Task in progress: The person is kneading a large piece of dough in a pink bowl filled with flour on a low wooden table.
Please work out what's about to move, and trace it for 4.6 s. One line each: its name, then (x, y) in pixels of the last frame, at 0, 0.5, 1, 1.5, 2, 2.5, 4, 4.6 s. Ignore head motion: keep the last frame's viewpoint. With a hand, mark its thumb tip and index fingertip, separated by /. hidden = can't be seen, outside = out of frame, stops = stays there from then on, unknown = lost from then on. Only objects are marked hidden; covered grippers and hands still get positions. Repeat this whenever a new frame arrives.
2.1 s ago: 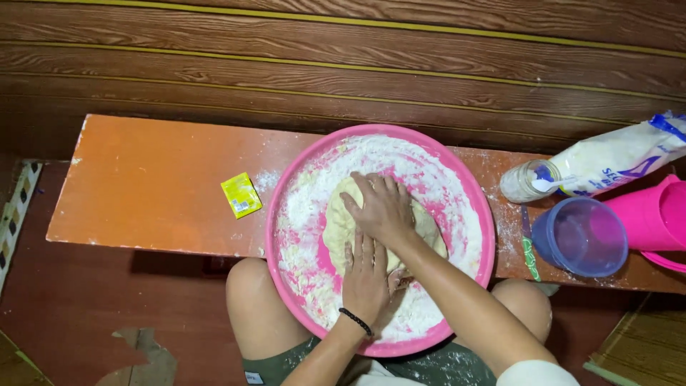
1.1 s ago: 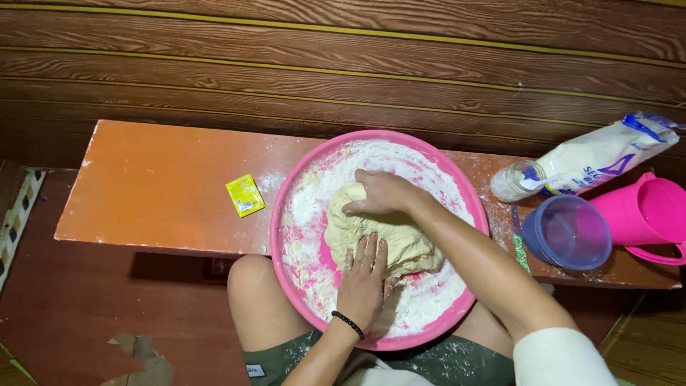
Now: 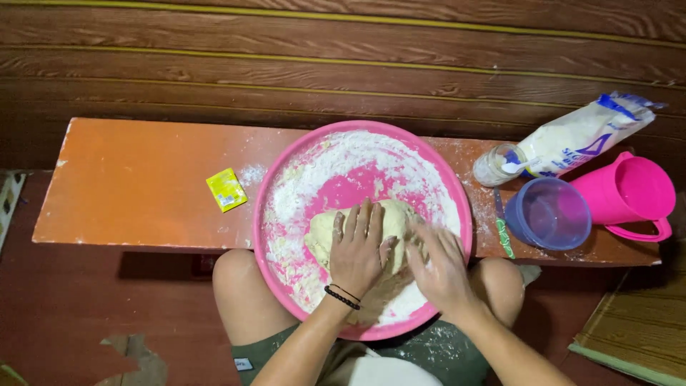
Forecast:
pale yellow dough: (362, 238) (352, 237) (364, 226) (357, 225) (356, 225) (346, 229) (375, 243) (368, 247)
left hand: (393, 240)/(376, 208) (383, 260)/(369, 230) (373, 264)/(369, 227) (378, 213)/(370, 191) (401, 257)/(408, 228) (423, 243)/(423, 226) (370, 185)/(362, 165) (351, 205)/(336, 198)
right hand: (407, 251)/(404, 234) (364, 184)/(365, 190) (413, 169)/(400, 165) (406, 218)/(407, 223) (380, 172)/(386, 166) (328, 204)/(328, 196) (341, 267)/(349, 257) (390, 234)/(399, 210)

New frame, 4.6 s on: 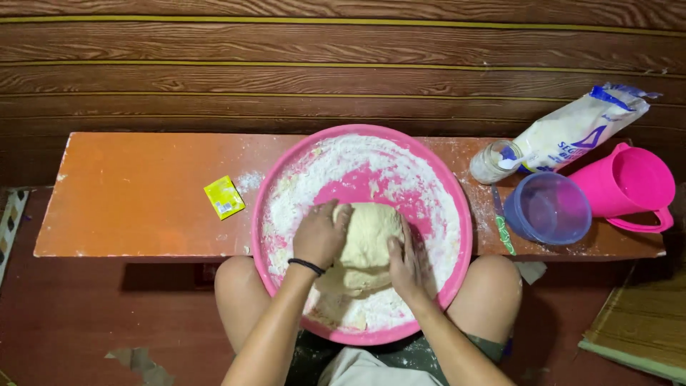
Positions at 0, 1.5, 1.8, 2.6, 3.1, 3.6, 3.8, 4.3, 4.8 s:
pale yellow dough: (368, 247) (381, 181) (369, 210) (370, 218) (364, 218) (362, 224) (365, 225) (374, 217) (377, 219)
left hand: (350, 206)/(336, 199) (363, 198)/(331, 170) (353, 207)/(326, 183) (375, 234)/(364, 206) (421, 263)/(427, 244) (435, 279)/(439, 253) (440, 284)/(445, 260) (364, 210)/(353, 185) (338, 205)/(331, 186)
right hand: (389, 234)/(397, 210) (409, 172)/(413, 146) (398, 195)/(401, 173) (375, 234)/(370, 201) (440, 192)/(434, 177) (389, 182)/(376, 171) (396, 180)/(378, 174) (379, 179)/(366, 175) (413, 184)/(408, 170)

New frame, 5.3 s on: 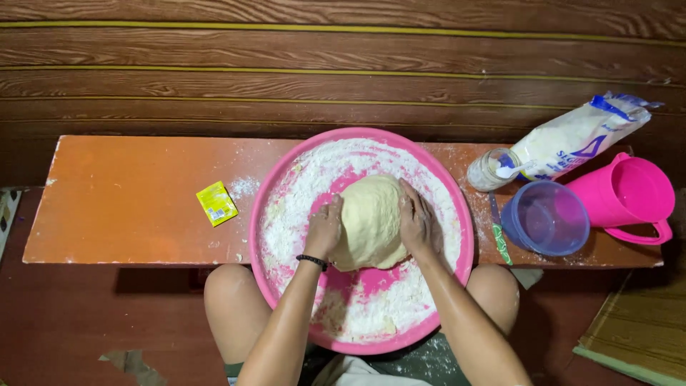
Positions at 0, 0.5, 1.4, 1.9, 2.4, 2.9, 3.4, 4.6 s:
pale yellow dough: (371, 223) (408, 216) (390, 211) (398, 197) (433, 146) (369, 224) (368, 216) (375, 223)
left hand: (342, 193)/(334, 203) (422, 235)/(407, 195) (345, 190)/(361, 166) (362, 159)/(351, 139) (388, 111)/(346, 24) (367, 206)/(349, 180) (429, 258)/(424, 231) (331, 202)/(331, 191)
right hand: (405, 195)/(401, 177) (426, 199)/(419, 180) (407, 166)/(387, 161) (434, 141)/(398, 131) (526, 63)/(454, 35) (392, 196)/(381, 189) (421, 197)/(418, 180) (353, 182)/(359, 175)

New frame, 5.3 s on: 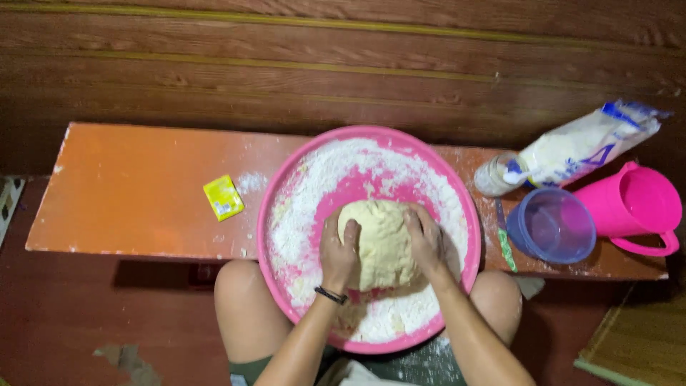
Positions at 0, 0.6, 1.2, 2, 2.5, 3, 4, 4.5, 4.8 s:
pale yellow dough: (378, 243) (439, 196) (377, 211) (372, 212) (373, 217) (368, 211) (391, 242) (398, 223) (425, 201)
left hand: (354, 218)/(347, 203) (396, 229)/(359, 132) (362, 212)/(347, 188) (372, 167)/(361, 156) (351, 160)/(341, 143) (321, 208)/(306, 207) (353, 224)/(349, 208) (368, 220)/(357, 201) (396, 202)/(374, 157)
right hand: (409, 210)/(403, 200) (543, 177)/(514, 115) (402, 192)/(398, 182) (391, 192)/(386, 174) (407, 212)/(411, 185) (352, 169)/(349, 166) (421, 206)/(412, 202) (423, 184)/(413, 175) (506, 146)/(460, 127)

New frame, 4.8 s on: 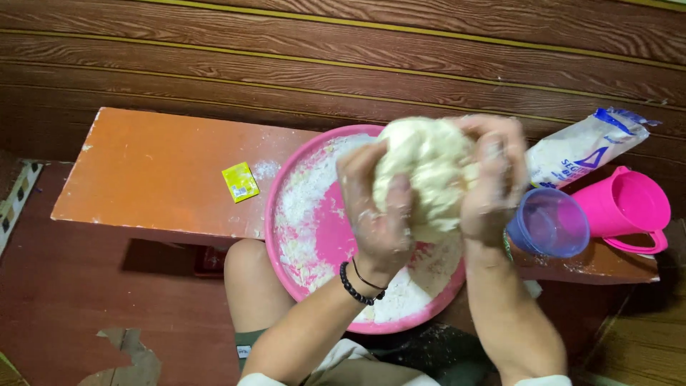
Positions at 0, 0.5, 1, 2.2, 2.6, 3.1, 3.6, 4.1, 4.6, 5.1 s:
pale yellow dough: (426, 177) (389, 198) (371, 218) (364, 218) (383, 241) (406, 230) (507, 171) (391, 211) (377, 215) (381, 215)
left hand: (402, 174)/(386, 140) (381, 185)/(375, 168) (358, 210)/(343, 188) (343, 257)/(341, 249) (342, 257)/(339, 247) (383, 223)/(375, 210) (596, 180)/(604, 147) (383, 198)/(390, 184) (395, 224)/(365, 198) (374, 191)/(353, 174)
right hand: (490, 131)/(455, 122) (420, 172)/(410, 162) (365, 168)/(363, 156) (330, 180)/(337, 181) (401, 230)/(400, 232) (427, 188)/(404, 191) (602, 158)/(607, 139) (426, 183)/(412, 183) (377, 164)/(371, 157) (404, 202)/(400, 183)

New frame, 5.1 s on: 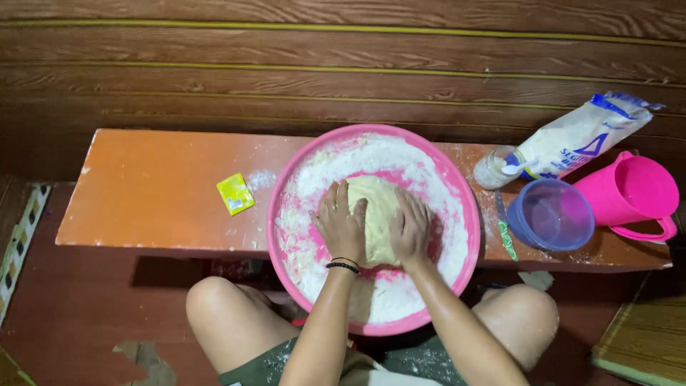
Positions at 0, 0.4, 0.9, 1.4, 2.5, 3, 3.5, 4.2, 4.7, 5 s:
pale yellow dough: (375, 221) (377, 214) (369, 224) (370, 230) (408, 240) (380, 264) (424, 153) (375, 217) (371, 223) (376, 219)
left hand: (366, 197)/(345, 180) (360, 178)/(350, 166) (327, 215)/(311, 212) (316, 210)/(317, 207) (383, 242)/(370, 223) (341, 221)/(346, 197) (347, 179)/(342, 94) (384, 200)/(361, 180) (357, 181)/(339, 172) (348, 168)/(337, 169)
right hand: (398, 207)/(393, 187) (387, 237)/(403, 212) (339, 202)/(350, 186) (370, 223)/(368, 210) (422, 191)/(407, 191) (349, 250)/(354, 238) (523, 114)/(528, 32) (377, 168)/(374, 160) (379, 222)/(385, 197) (382, 253)/(392, 223)

